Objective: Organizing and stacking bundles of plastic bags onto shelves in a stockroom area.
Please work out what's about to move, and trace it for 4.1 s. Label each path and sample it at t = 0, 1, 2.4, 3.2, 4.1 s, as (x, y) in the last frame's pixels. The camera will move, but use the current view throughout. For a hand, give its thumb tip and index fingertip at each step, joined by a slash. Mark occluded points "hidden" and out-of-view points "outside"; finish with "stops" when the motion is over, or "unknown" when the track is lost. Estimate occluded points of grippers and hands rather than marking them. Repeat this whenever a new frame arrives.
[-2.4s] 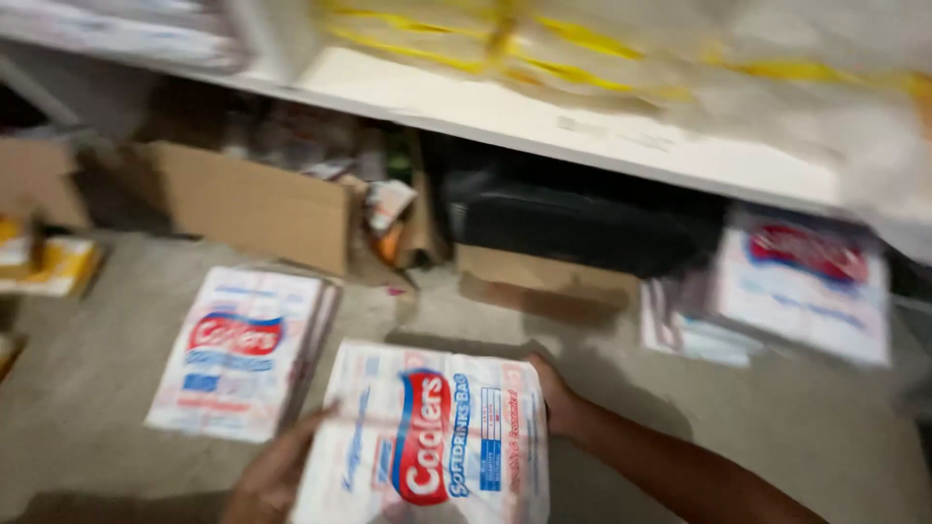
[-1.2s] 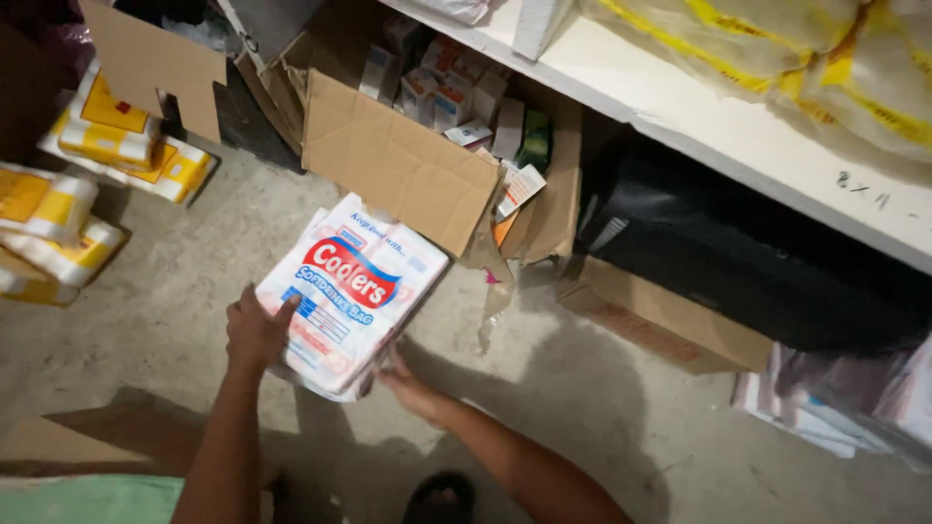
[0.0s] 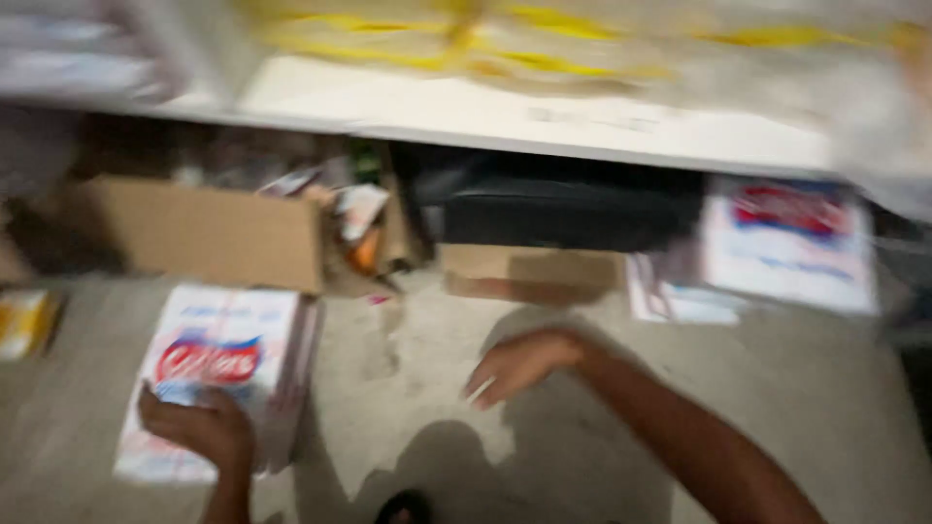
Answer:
white Coolers bag bundle: (789, 236) (766, 205) (478, 406) (274, 438) (198, 395)
left hand: (203, 390)/(147, 390) (689, 247)/(678, 252) (406, 452)/(403, 422) outside/(151, 420) (147, 405)/(129, 375)
right hand: (479, 407)/(467, 399) (842, 256)/(841, 286) (543, 325)/(513, 351) (386, 396)/(370, 396) (265, 474)/(274, 439)

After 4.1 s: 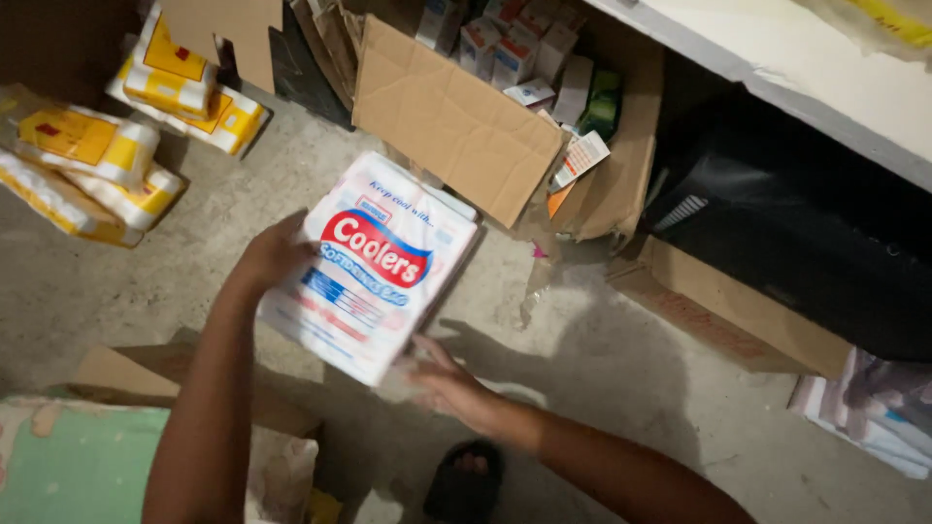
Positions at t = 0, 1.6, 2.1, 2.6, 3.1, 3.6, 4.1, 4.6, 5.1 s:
white Coolers bag bundle: (370, 268) (471, 244) stops
white Coolers bag bundle: outside outside outside outside outside outside (808, 482) (544, 432) (397, 362)
right hand: (407, 374)/(412, 340) (532, 388)/(534, 337) (879, 430)/(903, 360) outside outside outside outside/(860, 444) (645, 374)/(605, 375) (528, 333)/(489, 330)

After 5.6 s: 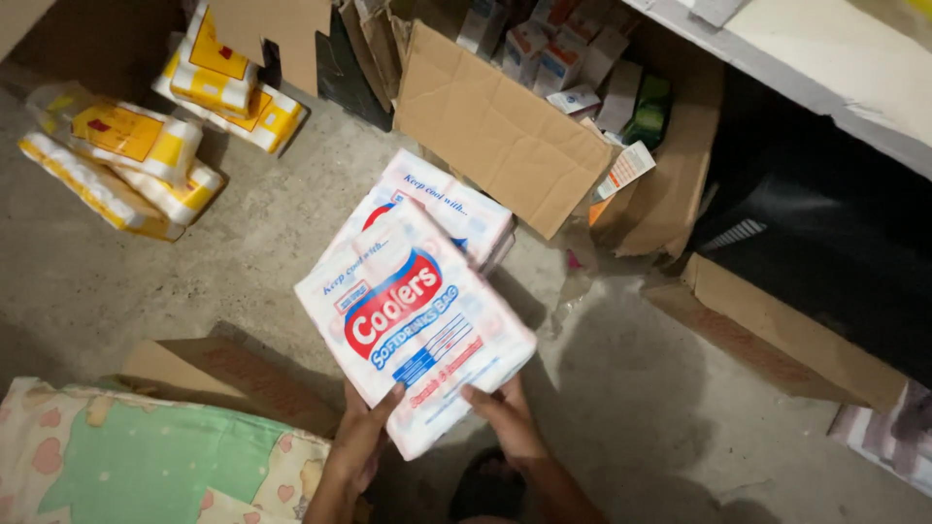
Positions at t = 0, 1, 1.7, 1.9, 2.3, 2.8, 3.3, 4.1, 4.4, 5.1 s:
white Coolers bag bundle: (414, 326) (404, 249) (387, 215) stops
white Coolers bag bundle: outside outside outside outside outside outside outside (673, 464) (539, 415) (382, 365)
left hand: (401, 387)/(369, 358) (347, 233)/(323, 207) (790, 390)/(776, 342) outside outside outside/(930, 379) outside (577, 425)/(574, 399) (419, 402)/(450, 377) (412, 438)/(402, 379)
right hand: (477, 382)/(489, 347) (398, 359)/(407, 349) outside outside outside outside outside (754, 394)/(691, 419) (644, 362)/(611, 375) (497, 385)/(474, 366)

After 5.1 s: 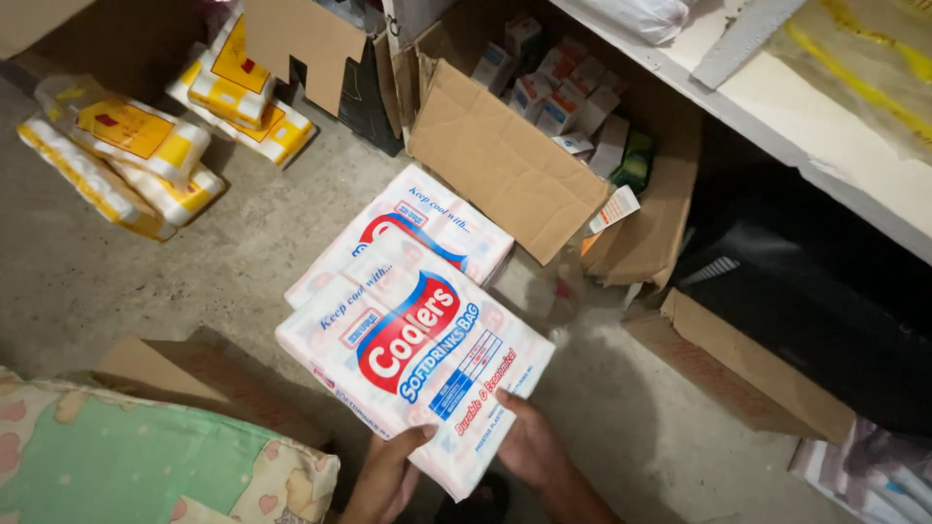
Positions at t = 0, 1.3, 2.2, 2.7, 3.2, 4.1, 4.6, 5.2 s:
white Coolers bag bundle: (417, 357) (412, 267) hidden hidden hidden (436, 236) stops
white Coolers bag bundle: outside outside outside outside outside (915, 515) (681, 451) (486, 347)
left hand: (431, 429)/(420, 380) (353, 225)/(333, 234) outside outside/(917, 411) outside (870, 487)/(846, 477) (644, 398)/(634, 400) (309, 416)/(378, 313)
right hand: (503, 392)/(479, 376) (424, 346)/(437, 325) outside outside outside outside (781, 398)/(725, 407) (601, 359)/(545, 343)

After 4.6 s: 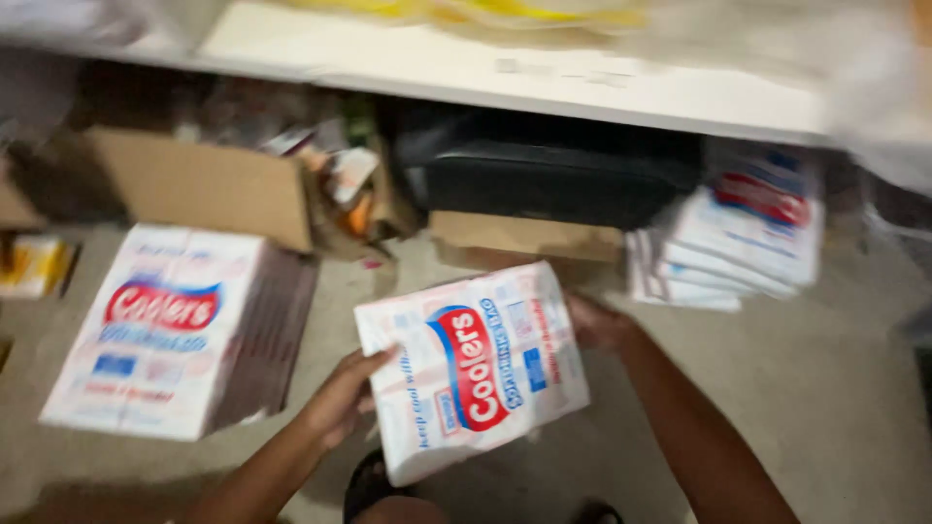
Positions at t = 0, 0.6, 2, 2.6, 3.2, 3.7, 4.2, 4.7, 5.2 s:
white Coolers bag bundle: (473, 368) (215, 390) (157, 347) (191, 315) stops
white Coolers bag bundle: (757, 208) (757, 208) (757, 208) (757, 208) (757, 208) (757, 208) (757, 208) (757, 208) (775, 227)
left hand: (392, 351)/(410, 352) outside/(133, 410) (109, 341)/(83, 329) (119, 338)/(80, 340) (644, 329)/(635, 310) (686, 248)/(673, 239) (616, 293)/(596, 285) (614, 301)/(606, 300) (624, 304)/(608, 290)
right hand: (550, 278)/(528, 307) (364, 335)/(321, 346) (222, 518)/(244, 419) (331, 437)/(321, 393) (744, 295)/(732, 290) (752, 289)/(751, 278) (699, 309)/(697, 306) (708, 311)/(709, 311) (708, 305)/(713, 302)

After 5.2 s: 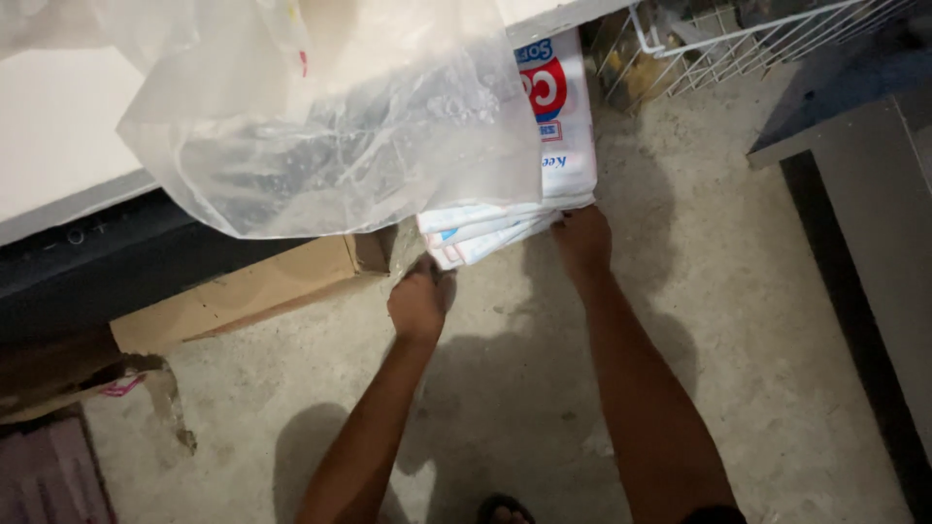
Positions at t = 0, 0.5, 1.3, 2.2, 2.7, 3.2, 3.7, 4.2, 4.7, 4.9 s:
white Coolers bag bundle: (546, 124) (569, 122) (570, 257) (555, 191) (533, 315) (373, 465) (358, 479) (326, 495) outside outside
fanned stack of Coolers bag bundles: (498, 233) (487, 248) (503, 308) (494, 281) (447, 334) (394, 327) stops
left hand: (452, 276)/(430, 265) (439, 240)/(444, 248) (455, 313)/(460, 313) (440, 267)/(467, 263) (384, 353)/(402, 353) (195, 456)/(210, 438) outside outside outside outside
right hand: (556, 218)/(563, 210) (609, 185)/(591, 177) (619, 302)/(604, 296) (595, 276)/(584, 275) (586, 365)/(571, 372) (577, 502)/(572, 523) (448, 495)/(463, 462) (395, 503)/(430, 446) outside outside

